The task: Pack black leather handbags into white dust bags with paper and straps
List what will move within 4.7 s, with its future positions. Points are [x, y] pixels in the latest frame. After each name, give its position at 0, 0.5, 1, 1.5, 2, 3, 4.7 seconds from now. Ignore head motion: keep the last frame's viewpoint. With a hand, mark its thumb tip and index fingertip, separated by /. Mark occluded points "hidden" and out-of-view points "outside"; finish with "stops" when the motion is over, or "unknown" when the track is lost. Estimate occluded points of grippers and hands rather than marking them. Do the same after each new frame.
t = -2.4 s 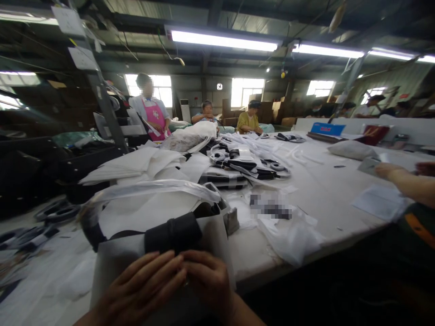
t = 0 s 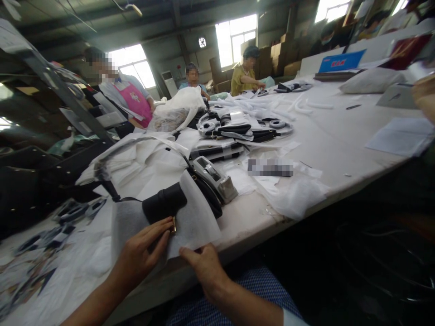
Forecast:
black leather handbag with white protective sheet: [168, 217] [170, 222] [173, 224] [175, 221] [174, 221] [169, 221] [167, 199]
left hand: [172, 236]/[175, 224] [176, 229]/[177, 229] [174, 235]/[181, 229] [167, 235]/[178, 233] [171, 234]/[180, 230] [147, 229]/[153, 211] [148, 219]/[157, 193]
right hand: [180, 247]/[178, 244] [181, 275]/[181, 282] [180, 231]/[180, 230] [180, 229]/[184, 231] [181, 227]/[184, 229] [186, 206]/[184, 195] [186, 195]/[185, 184]

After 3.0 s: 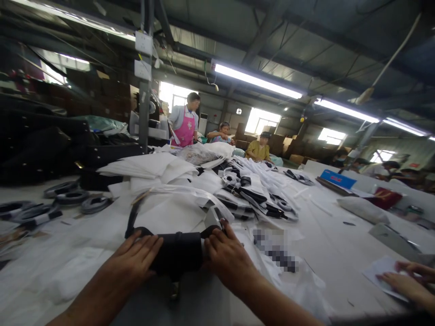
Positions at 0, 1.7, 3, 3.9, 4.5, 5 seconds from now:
black leather handbag with white protective sheet: [177, 267] [176, 235] [175, 251] [172, 252] [171, 246] [170, 243]
left hand: [147, 263]/[162, 244] [152, 250]/[168, 223] unknown
right hand: [202, 259]/[204, 245] [197, 242]/[196, 226] [198, 288]/[190, 251] [198, 281]/[187, 252] [185, 262]/[176, 247] [192, 260]/[178, 248]

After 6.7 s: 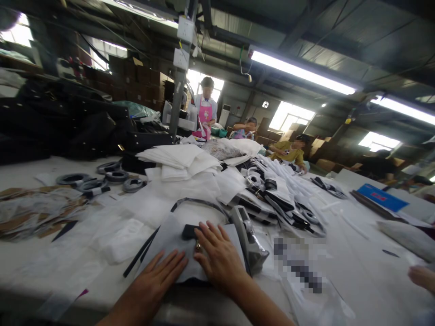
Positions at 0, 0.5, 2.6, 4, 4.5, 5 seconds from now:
black leather handbag with white protective sheet: [194, 247] [197, 249] [205, 237] stops
left hand: [165, 280]/[188, 263] [192, 254]/[200, 239] unknown
right hand: [197, 258]/[195, 234] [197, 268]/[197, 238] unknown

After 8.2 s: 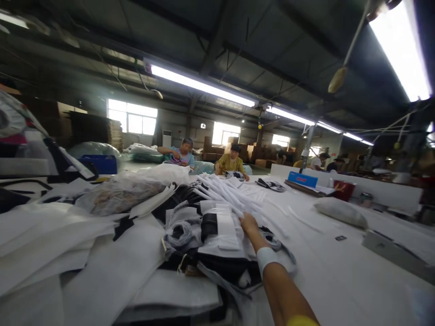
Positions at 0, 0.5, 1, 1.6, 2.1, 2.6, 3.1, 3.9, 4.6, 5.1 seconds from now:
long white foam roll: [231, 199] [239, 194] hidden hidden hidden hidden hidden hidden hidden hidden
right hand: [238, 216]/[241, 213] [248, 222]/[246, 225] unknown

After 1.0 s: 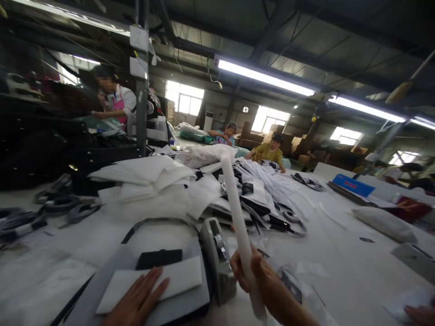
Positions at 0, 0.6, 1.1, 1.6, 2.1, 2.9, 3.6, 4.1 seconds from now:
black leather handbag with white protective sheet: [155, 281] [140, 314] [143, 302] [148, 297] outside [143, 306] [148, 301] [149, 298]
folded white foam pad: hidden [166, 265] [168, 265] [166, 267] [166, 273] [165, 302] [158, 318] [158, 311]
long white foam roll: [239, 226] outside outside [180, 309] outside hidden hidden hidden
right hand: [253, 250]/[229, 245] outside [172, 321]/outside outside/[202, 323] outside/[197, 319] outside/[159, 308] outside outside/[163, 308]

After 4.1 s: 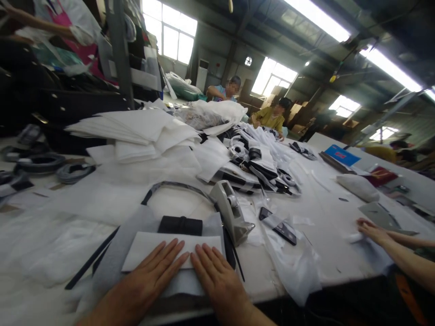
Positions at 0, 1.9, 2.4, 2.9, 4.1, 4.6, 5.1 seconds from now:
black leather handbag with white protective sheet: [173, 249] [178, 231] [178, 231] [178, 231] [170, 243] [168, 204] [176, 218]
folded white foam pad: [173, 252] [175, 237] [175, 237] [175, 237] [166, 230] [159, 182] [170, 196]
long white foam roll: hidden hidden hidden hidden hidden [180, 203] [183, 222]
clear plastic strip: hidden [273, 222] [278, 219] [276, 318] [196, 319] [214, 283] [207, 273]
right hand: [202, 274]/[190, 257] [285, 227]/[275, 214] [280, 226]/[275, 210] [251, 282]/[243, 285] [205, 312]/[205, 281] outside/[165, 281] [194, 296]/[194, 277]

